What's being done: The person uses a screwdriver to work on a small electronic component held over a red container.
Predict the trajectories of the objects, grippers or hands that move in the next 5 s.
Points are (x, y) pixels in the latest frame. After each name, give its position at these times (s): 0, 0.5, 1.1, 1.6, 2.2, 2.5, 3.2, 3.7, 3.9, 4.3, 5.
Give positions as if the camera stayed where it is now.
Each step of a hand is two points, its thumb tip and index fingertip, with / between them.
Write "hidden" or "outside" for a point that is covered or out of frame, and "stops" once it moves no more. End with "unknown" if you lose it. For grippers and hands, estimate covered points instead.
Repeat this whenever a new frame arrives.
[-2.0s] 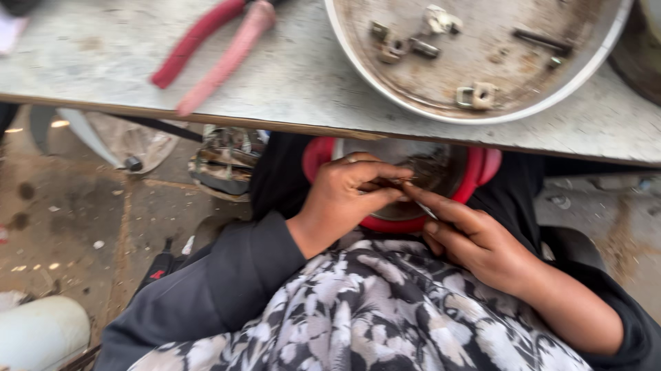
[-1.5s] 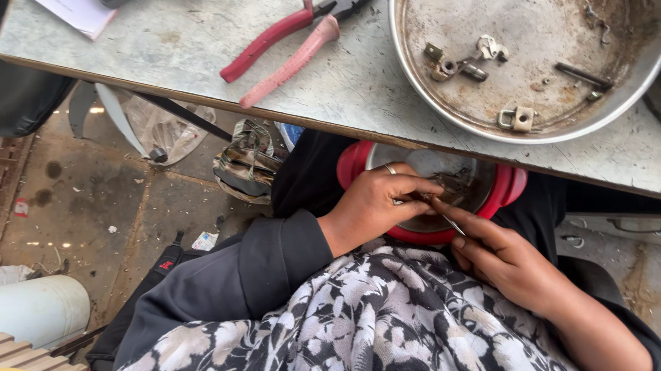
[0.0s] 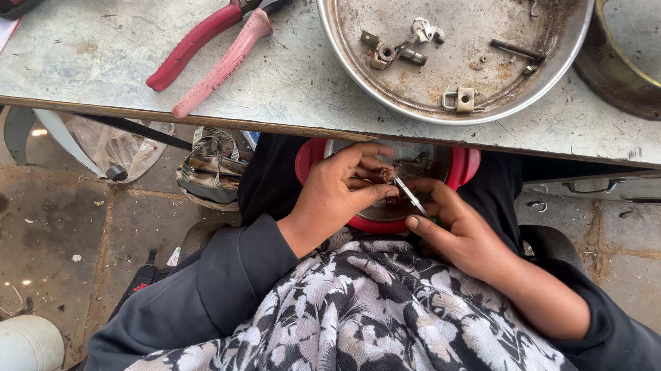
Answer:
green-handled screwdriver: (415, 202) (429, 180) (421, 196) (436, 181) (421, 209) (443, 211) (440, 198) (425, 220) (443, 188) (419, 195) (429, 186)
small metal component with copper wire: (389, 175) (394, 188) (403, 189) (406, 185) (401, 191) (404, 195) (402, 191) (406, 192) (399, 188) (390, 191) (396, 183)
left hand: (391, 192)/(391, 158) (387, 197)/(399, 168) (392, 192)/(402, 181) (392, 190)/(403, 178) (393, 199)/(403, 182) (392, 197)/(403, 183) (391, 202)/(406, 174) (392, 196)/(410, 179) (384, 189)/(403, 175) (380, 184)/(400, 175) (385, 191)/(398, 167)
right hand: (413, 220)/(408, 186) (405, 207)/(423, 176) (407, 195)/(407, 190) (409, 194)/(412, 188) (418, 205)/(410, 194) (415, 198)/(415, 193) (419, 203)/(418, 180) (415, 221)/(420, 205) (424, 201)/(428, 185) (447, 218)/(422, 182) (456, 213)/(433, 181)

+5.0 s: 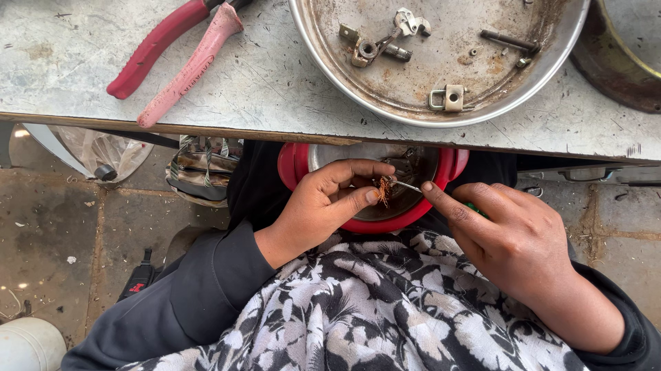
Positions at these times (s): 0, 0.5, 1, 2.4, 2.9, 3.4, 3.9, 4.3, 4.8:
green-handled screwdriver: (419, 190) (422, 190) (415, 206) (413, 198) (406, 202) (416, 185) (414, 189) (397, 194) (406, 198)
small metal component with copper wire: (385, 187) (385, 185) (393, 206) (389, 195) (384, 196) (389, 192) (381, 196) (383, 197) (386, 198)
left hand: (373, 196)/(388, 169) (377, 201)/(393, 172) (383, 215)/(401, 195) (381, 206)/(398, 186) (388, 212)/(401, 169) (393, 218)/(398, 179) (388, 230)/(375, 193) (387, 237)/(355, 220) (389, 221)/(378, 195)
right hand: (449, 218)/(423, 186) (454, 226)/(424, 185) (468, 235)/(418, 201) (451, 226)/(422, 196) (397, 225)/(398, 191) (412, 195)/(411, 183) (408, 198)/(407, 189) (415, 202)/(407, 189) (410, 208)/(407, 195)

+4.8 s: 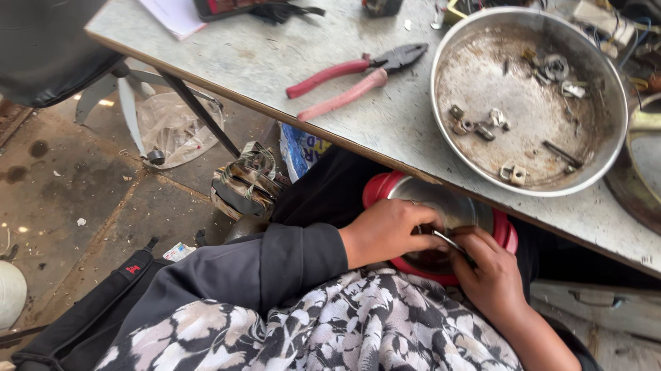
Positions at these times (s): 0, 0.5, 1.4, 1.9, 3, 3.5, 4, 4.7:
green-handled screwdriver: (452, 243) (467, 234) (466, 236) (467, 239) (461, 240) (474, 236) (472, 235) (451, 259)
left hand: (444, 250)/(436, 229) (444, 246)/(448, 230) (437, 241)/(440, 226) (438, 245)/(444, 227) (438, 249)/(443, 232) (444, 250)/(445, 231) (443, 245)/(448, 227) (443, 258)/(447, 237)

